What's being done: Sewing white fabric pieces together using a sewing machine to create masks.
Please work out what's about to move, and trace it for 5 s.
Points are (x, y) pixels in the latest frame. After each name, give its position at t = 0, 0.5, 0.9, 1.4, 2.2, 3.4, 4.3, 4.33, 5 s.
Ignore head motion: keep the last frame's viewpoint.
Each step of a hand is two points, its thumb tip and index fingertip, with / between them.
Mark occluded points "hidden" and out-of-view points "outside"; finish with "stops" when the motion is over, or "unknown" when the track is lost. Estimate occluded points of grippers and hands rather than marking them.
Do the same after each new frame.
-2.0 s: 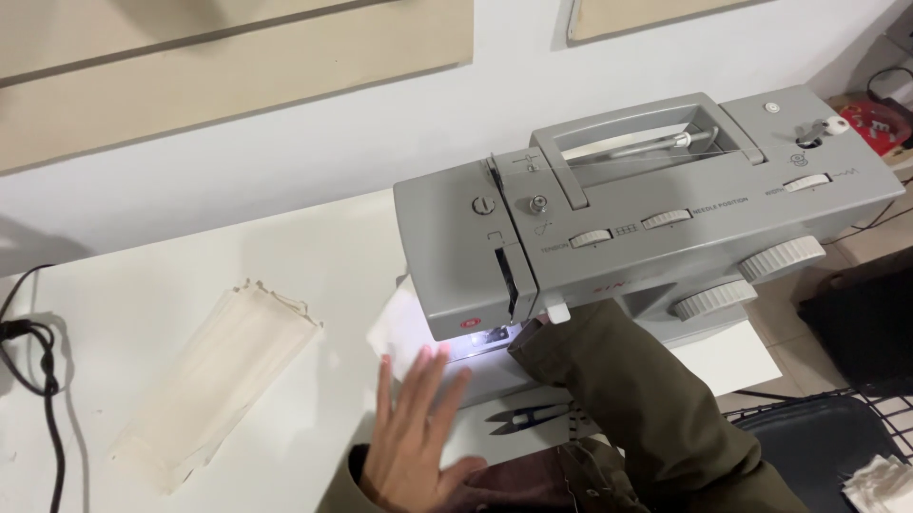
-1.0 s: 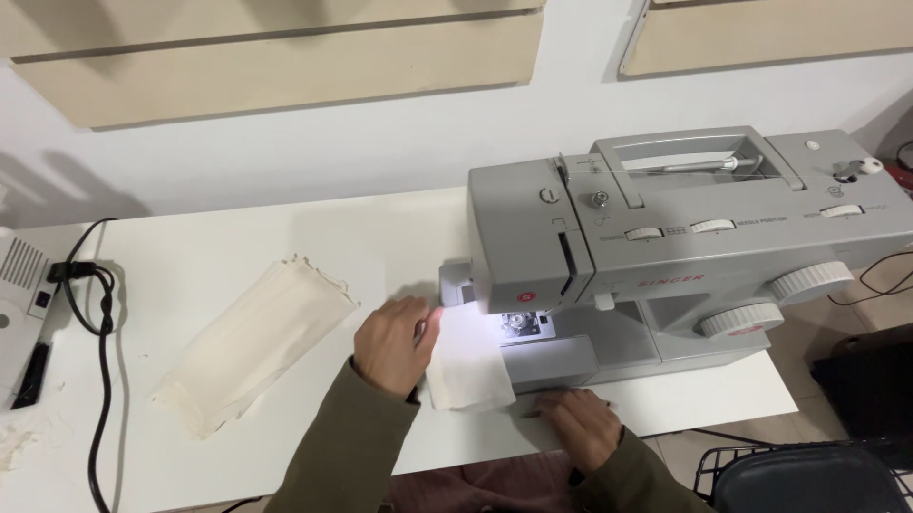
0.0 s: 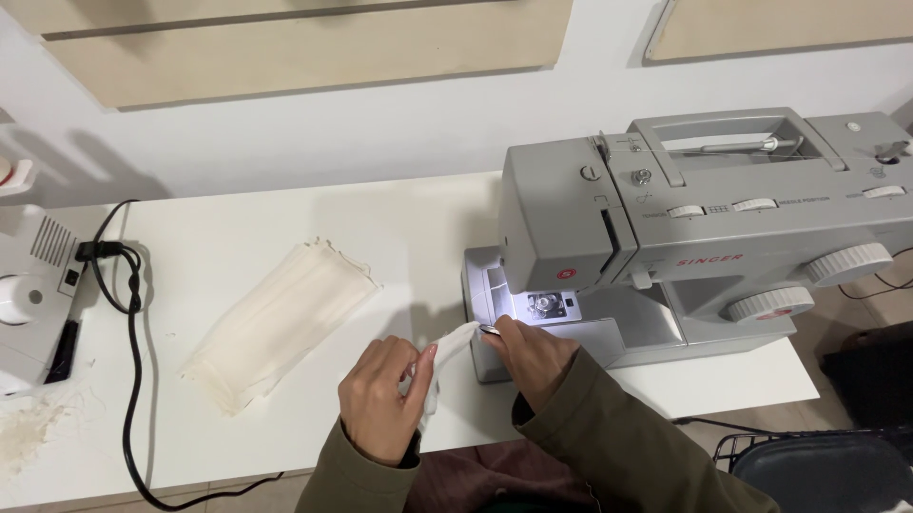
white fabric piece: (439, 358) (445, 430) (420, 385) (429, 389) (424, 380) (717, 411) (847, 491) (854, 493) (820, 428)
thread snips: (492, 331) (498, 397) (473, 393) (470, 420) (407, 432) hidden hidden hidden hidden
left hand: (429, 348)/(409, 376) (457, 419)/(432, 406) (412, 401)/(409, 403) (405, 457)/(400, 447) (409, 473)/(403, 464) (284, 360)/(265, 318) (599, 255)/(617, 243) (603, 254)/(621, 243) (494, 227)/(508, 209)
right hand: (488, 340)/(511, 339) (463, 409)/(463, 392) (478, 397)/(455, 378) (467, 454)/(455, 404) (416, 444)/(431, 429) (762, 410)/(770, 400) outside outside (877, 424)/(881, 418)

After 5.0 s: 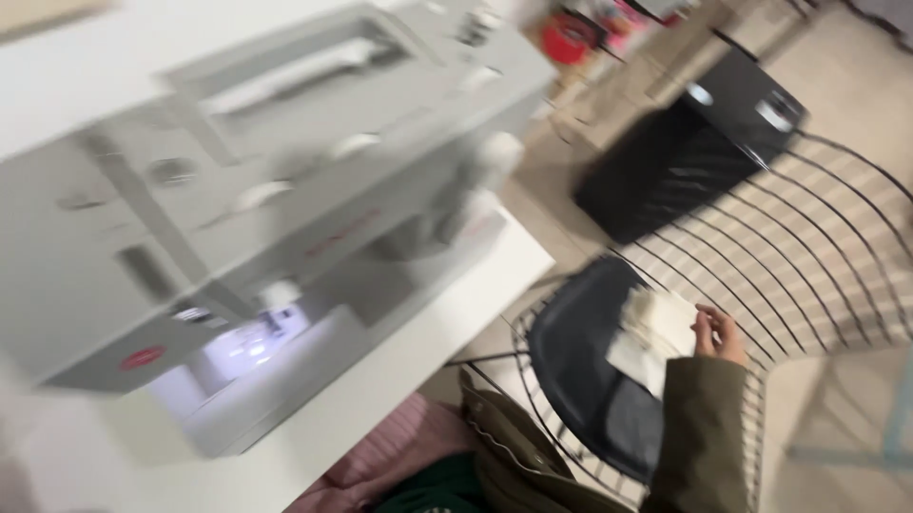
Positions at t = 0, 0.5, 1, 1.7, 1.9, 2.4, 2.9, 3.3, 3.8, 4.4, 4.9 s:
white fabric piece: hidden outside outside outside outside outside outside outside (270, 506) (289, 393) (292, 386)
thread snips: hidden (492, 363) (502, 340) stops
left hand: (262, 299)/(265, 275) (92, 407)/(78, 380) (43, 429)/(36, 419) outside/(226, 489) (270, 497)/(259, 474) (282, 489)/(276, 478) (281, 496)/(276, 481) (270, 485)/(264, 472) (296, 433)/(299, 426) (260, 370)/(247, 358) (227, 344)/(235, 343)
right hand: (691, 317)/(693, 309) (496, 368)/(471, 346) (400, 432)/(376, 424) (327, 443)/(308, 447) (324, 449)/(312, 445) (332, 448)/(327, 437) (319, 467)/(300, 465) (344, 455)/(315, 443) (333, 423)/(330, 411) (346, 327)/(350, 319) (354, 335)/(335, 321)

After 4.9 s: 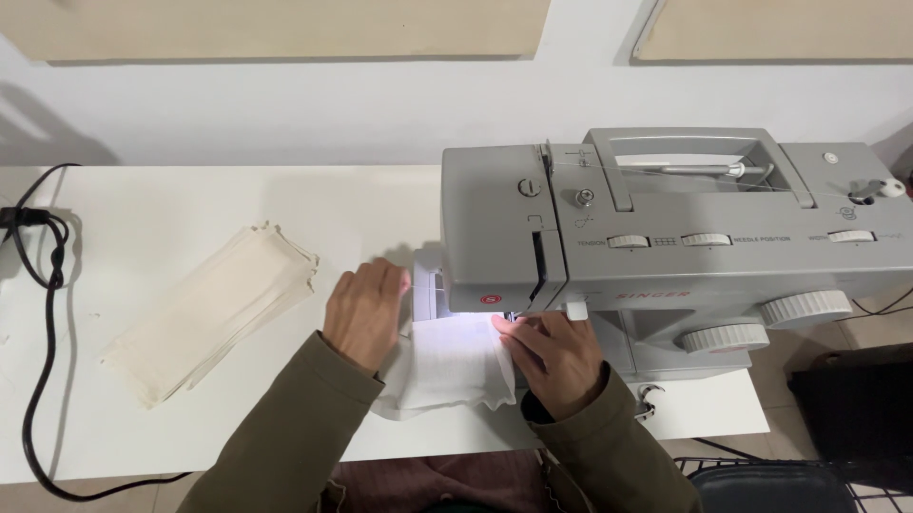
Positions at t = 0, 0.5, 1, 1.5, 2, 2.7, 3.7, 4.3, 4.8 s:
white fabric piece: (456, 365) (456, 364) (478, 358) (479, 356) (470, 350) (460, 334) (453, 336) stops
left hand: (391, 283)/(397, 285) (384, 327)/(379, 280) (481, 378)/(472, 326) (485, 358)/(480, 321) (487, 379)/(494, 326) (491, 377)/(490, 319) (478, 430)/(488, 406) (472, 401)/(492, 373) (468, 399)/(498, 370)
right hand: (508, 340)/(500, 319) (508, 339)/(501, 321) (509, 338)/(506, 322) (513, 340)/(511, 327) (522, 332)/(525, 325) (542, 266)/(544, 240) (532, 390)/(536, 349) (513, 384)/(527, 386) (532, 368)/(500, 358)

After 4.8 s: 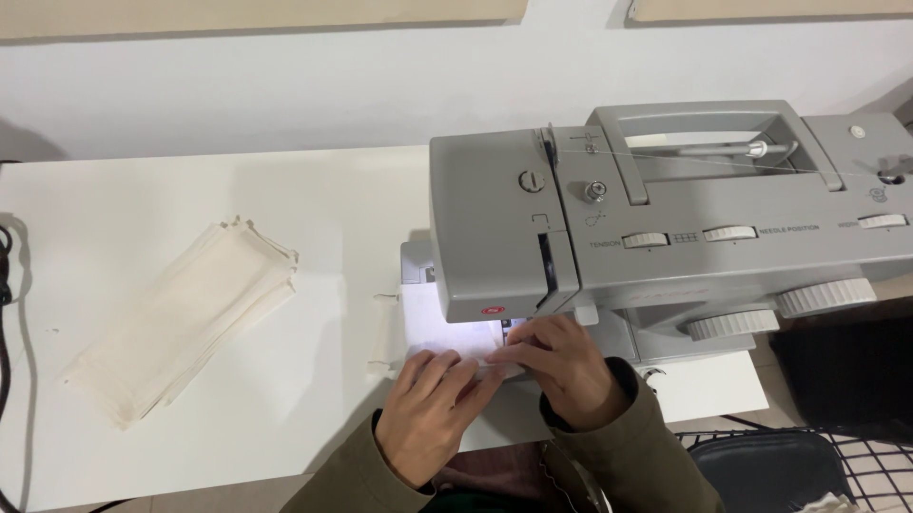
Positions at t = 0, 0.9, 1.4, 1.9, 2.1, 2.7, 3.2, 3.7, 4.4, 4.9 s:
white fabric piece: (442, 329) (441, 335) (440, 336) (438, 336) (438, 337) (436, 336) (437, 337) (437, 339) (444, 337) (468, 342)
left hand: (464, 396)/(495, 365) (470, 404)/(497, 367) (465, 403)/(494, 366) (461, 402)/(490, 366) (461, 401)/(489, 368) (462, 396)/(488, 369) (466, 399)/(485, 368) (464, 402)/(483, 374) (502, 383)/(492, 359) (495, 375)/(491, 357)
right hand: (530, 359)/(496, 351) (517, 380)/(520, 365) (519, 374)/(530, 334) (512, 372)/(523, 362) (511, 372)/(524, 349) (507, 366)/(521, 357) (505, 375)/(525, 349) (504, 379)/(517, 349) (508, 380)/(534, 338) (513, 376)/(539, 329)

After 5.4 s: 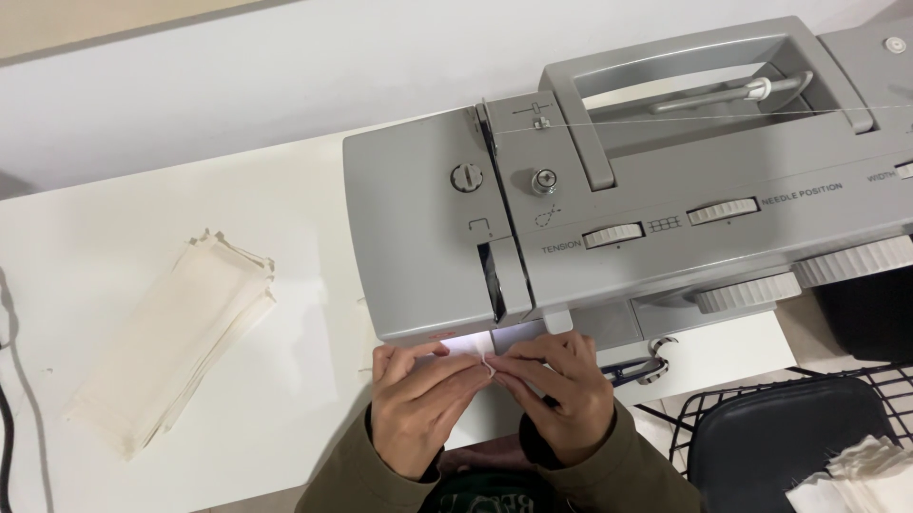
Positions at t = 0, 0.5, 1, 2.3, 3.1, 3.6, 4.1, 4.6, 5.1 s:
white fabric piece: (454, 346) (450, 345) (427, 348) (423, 344) (421, 343) (420, 343) (422, 340) (420, 336) (412, 334)
left hand: (481, 387)/(482, 370) (476, 376)/(475, 361) (462, 394)/(471, 370) (464, 402)/(487, 370) (477, 410)/(488, 381) (477, 408)/(486, 380) (490, 420)/(490, 387) (494, 418)/(492, 376) (494, 418)/(488, 361)
right hand: (501, 378)/(495, 356) (500, 373)/(501, 362) (496, 380)/(492, 362) (505, 388)/(504, 379) (562, 347)/(554, 334) (587, 336)/(552, 329) (600, 355)/(574, 327) (600, 354)/(598, 346) (583, 356)/(570, 346)

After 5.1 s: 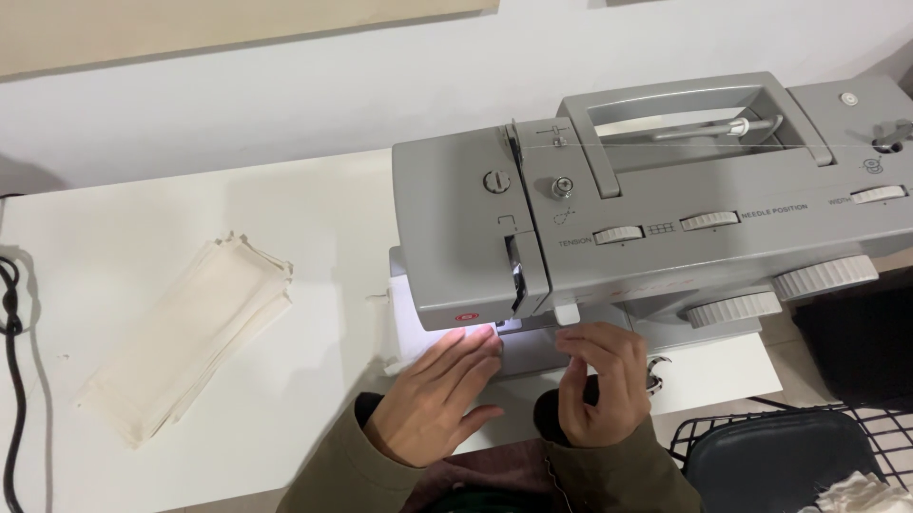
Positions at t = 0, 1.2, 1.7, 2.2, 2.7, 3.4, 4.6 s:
white fabric piece: (425, 331) (419, 313) (413, 313) (411, 311) (412, 309) (412, 302) (405, 288)
left hand: (497, 414)/(494, 358) (471, 396)/(471, 349) (466, 387)/(466, 346) (466, 382)/(462, 348) (471, 381)/(470, 342) (475, 388)/(467, 356) (487, 380)/(466, 334)
right hand: (582, 356)/(571, 343) (505, 351)/(493, 331) (491, 337)/(493, 331) (487, 339)/(487, 333) (494, 347)/(489, 333) (494, 344)/(492, 330) (588, 347)/(556, 318)

